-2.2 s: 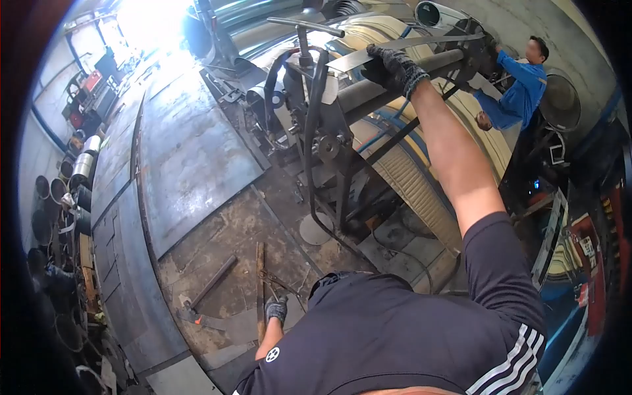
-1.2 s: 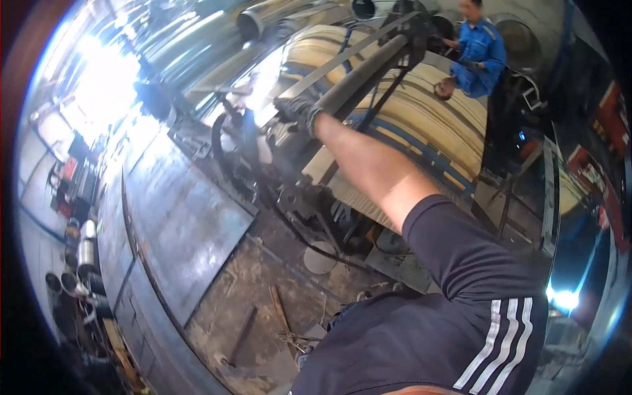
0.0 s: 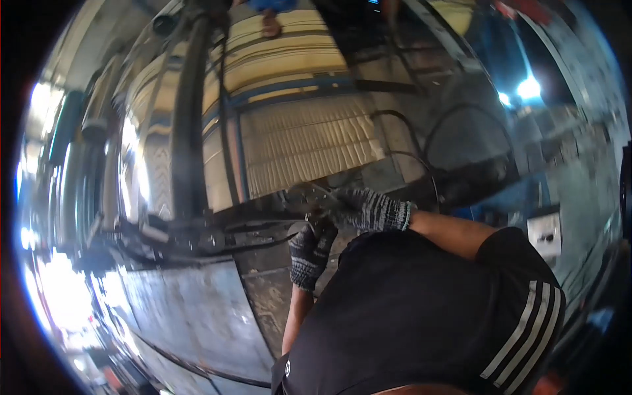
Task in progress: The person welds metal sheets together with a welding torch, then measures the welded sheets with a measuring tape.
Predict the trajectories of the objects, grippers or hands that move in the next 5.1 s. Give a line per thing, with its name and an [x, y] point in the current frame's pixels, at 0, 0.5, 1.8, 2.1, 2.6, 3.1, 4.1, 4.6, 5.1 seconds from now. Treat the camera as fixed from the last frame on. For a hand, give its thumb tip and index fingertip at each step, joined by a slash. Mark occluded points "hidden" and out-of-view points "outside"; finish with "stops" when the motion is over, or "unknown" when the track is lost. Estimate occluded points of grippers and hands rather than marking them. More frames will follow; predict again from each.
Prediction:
large mirror-finish metal sheet: [276, 114] [276, 114] [268, 102] [260, 106] [261, 115] [264, 108] [276, 116] [295, 121] [303, 99]
locking pliers: [316, 199] [475, 185] [513, 284] stops
left hand: [331, 231]/[329, 222] [360, 192]/[366, 174] [374, 169]/[372, 172] [346, 164]/[358, 166] [359, 165]/[367, 170] [351, 161]/[363, 163] [370, 161]/[383, 155] [383, 188]/[374, 172] [370, 181]/[359, 171]
right hand: [336, 220]/[327, 203] [464, 201]/[466, 199] [481, 277]/[475, 274] [462, 235]/[460, 240] [463, 231]/[465, 227] [461, 227]/[463, 222] [435, 169]/[424, 163] [415, 143]/[398, 146] [412, 162]/[412, 152]

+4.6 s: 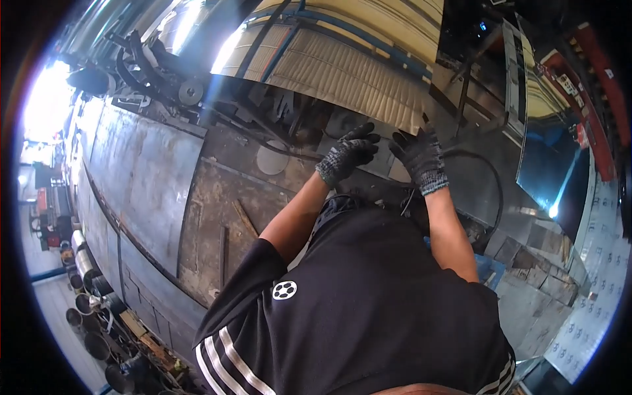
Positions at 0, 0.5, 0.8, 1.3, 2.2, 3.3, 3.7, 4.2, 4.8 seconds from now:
large mirror-finish metal sheet: [341, 49] [393, 37] [412, 33] [415, 40] [427, 54] [436, 45] [458, 62] [470, 70] [465, 69]
left hand: [368, 143]/[371, 127] [361, 127]/[359, 114] [354, 99]/[359, 102] [373, 121]/[374, 123] [348, 151]/[350, 140] [339, 171]/[339, 164] [340, 166]/[342, 163] [351, 168]/[352, 165] [361, 175]/[362, 169]
right hand: [424, 129]/[408, 121] [409, 143]/[415, 137] [449, 144]/[439, 135] [411, 133]/[414, 122] [451, 150]/[450, 140] [491, 162]/[492, 152] [509, 166]/[503, 160] [516, 175]/[513, 166] [519, 176]/[516, 175]

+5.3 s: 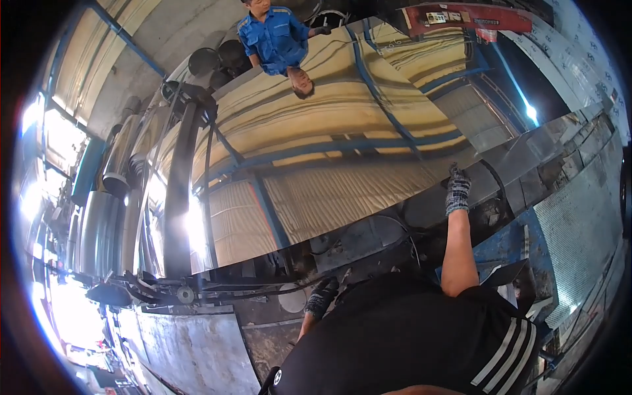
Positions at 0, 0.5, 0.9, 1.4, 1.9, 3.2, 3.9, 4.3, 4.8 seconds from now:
large mirror-finish metal sheet: [321, 148] [335, 143] [352, 150] [339, 154] [301, 161] [319, 146] stops
left hand: [334, 282]/[335, 279] [344, 283]/[341, 278] [340, 264]/[342, 253] [333, 241]/[321, 224] [336, 241]/[326, 220] [233, 252]/[216, 246] [107, 249]/[107, 253] [109, 260]/[108, 260] [109, 268]/[108, 267]
right hand: [450, 166]/[451, 168] [456, 174]/[452, 178] [433, 205]/[432, 194] [425, 207]/[423, 197] [409, 205]/[407, 205] [399, 237]/[396, 230] [402, 229]/[400, 237] [401, 237]/[401, 239] [396, 238]/[397, 238]

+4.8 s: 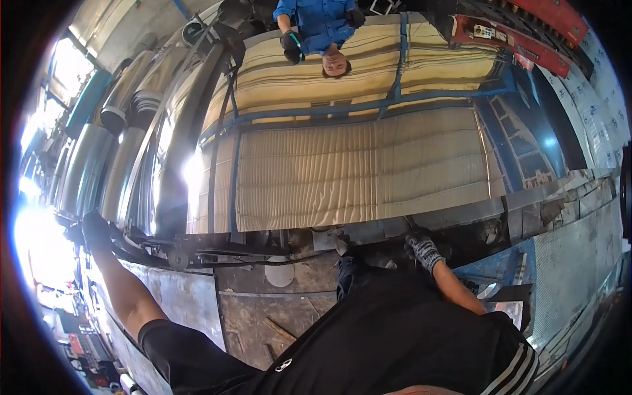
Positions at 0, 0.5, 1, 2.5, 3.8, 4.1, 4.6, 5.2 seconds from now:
left hand: [97, 219]/[96, 217] [96, 218]/[92, 217] [100, 200]/[98, 213] [103, 199]/[100, 203] [103, 199]/[100, 200] stops

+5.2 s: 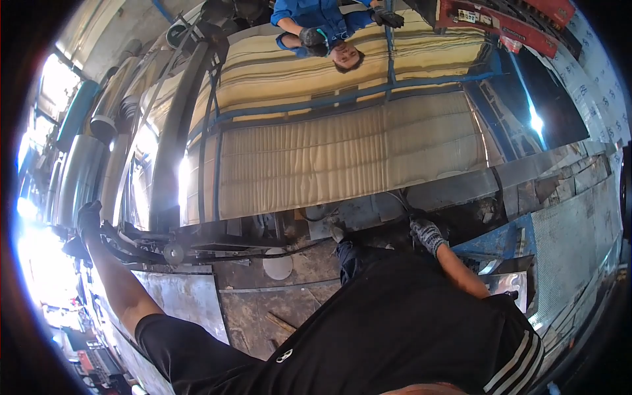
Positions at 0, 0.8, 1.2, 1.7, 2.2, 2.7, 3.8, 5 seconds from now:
left hand: [96, 205]/[94, 203] [96, 204]/[93, 204] [96, 204]/[93, 204] [96, 204]/[93, 204] [95, 204]/[94, 204] [93, 204]/[92, 203] [95, 204]/[93, 204] [288, 84]/[286, 77]
right hand: [412, 226]/[409, 227] [412, 229]/[410, 230] [412, 226]/[412, 231] [413, 228]/[410, 229] [415, 229]/[410, 228] [413, 230]/[411, 230] [412, 227]/[414, 232] [428, 246]/[430, 244]

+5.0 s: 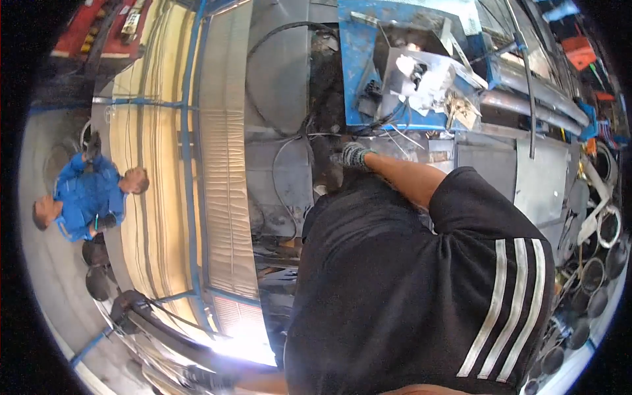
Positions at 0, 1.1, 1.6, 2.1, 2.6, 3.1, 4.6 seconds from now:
locking pliers: [457, 109] [457, 109] [457, 109] [455, 105] [453, 104] [470, 77] [505, 58]
triangular metal set square: [454, 47] [454, 47] [454, 47] [454, 47] [454, 47] [454, 47] [483, 40]
left hand: [161, 296]/[156, 293] [330, 193]/[325, 183] [329, 213]/[328, 202] [334, 224]/[335, 216] [341, 215]/[340, 212] [329, 251]/[332, 242] [315, 240]/[315, 236]
right hand: [331, 160]/[331, 152] [420, 141]/[420, 140] [439, 126]/[439, 132] [447, 114]/[451, 121] [443, 111]/[447, 117] [476, 86]/[480, 85] [500, 66]/[500, 66]

